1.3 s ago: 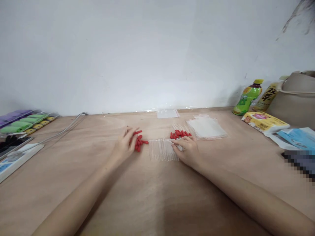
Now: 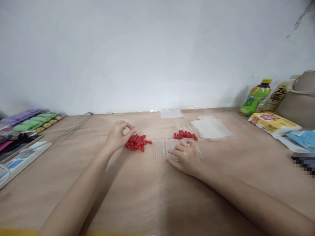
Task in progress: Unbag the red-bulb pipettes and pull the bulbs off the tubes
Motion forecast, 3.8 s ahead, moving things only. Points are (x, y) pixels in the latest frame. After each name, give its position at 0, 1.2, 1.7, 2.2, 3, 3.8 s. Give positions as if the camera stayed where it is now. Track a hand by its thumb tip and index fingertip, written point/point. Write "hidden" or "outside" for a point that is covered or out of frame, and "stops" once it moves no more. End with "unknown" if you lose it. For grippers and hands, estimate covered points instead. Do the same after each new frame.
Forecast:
red rubber bulb: (176, 138) (162, 150) (161, 157) (163, 160) (162, 164) (154, 155)
clear pipette tube: hidden (174, 148) (173, 157) (171, 160) (170, 165) (177, 152)
left hand: (136, 130)/(132, 131) (159, 152)/(159, 149) (158, 160)/(160, 153) (164, 163)/(168, 158) (165, 166)/(166, 163) (153, 156)/(155, 152)
right hand: (167, 158)/(169, 154) (181, 155)/(180, 140) (175, 158)/(171, 154) (172, 163)/(167, 156) (174, 166)/(168, 163) (184, 155)/(179, 151)

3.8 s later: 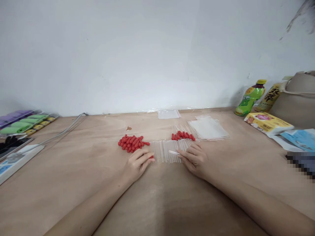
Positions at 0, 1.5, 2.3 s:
red rubber bulb: (152, 157) (120, 141) (120, 141)
left hand: (151, 158)/(153, 154) (123, 129)/(121, 130) (177, 131)/(171, 134)
right hand: (182, 156)/(177, 152) (170, 150)/(172, 149) (186, 155)/(183, 155)

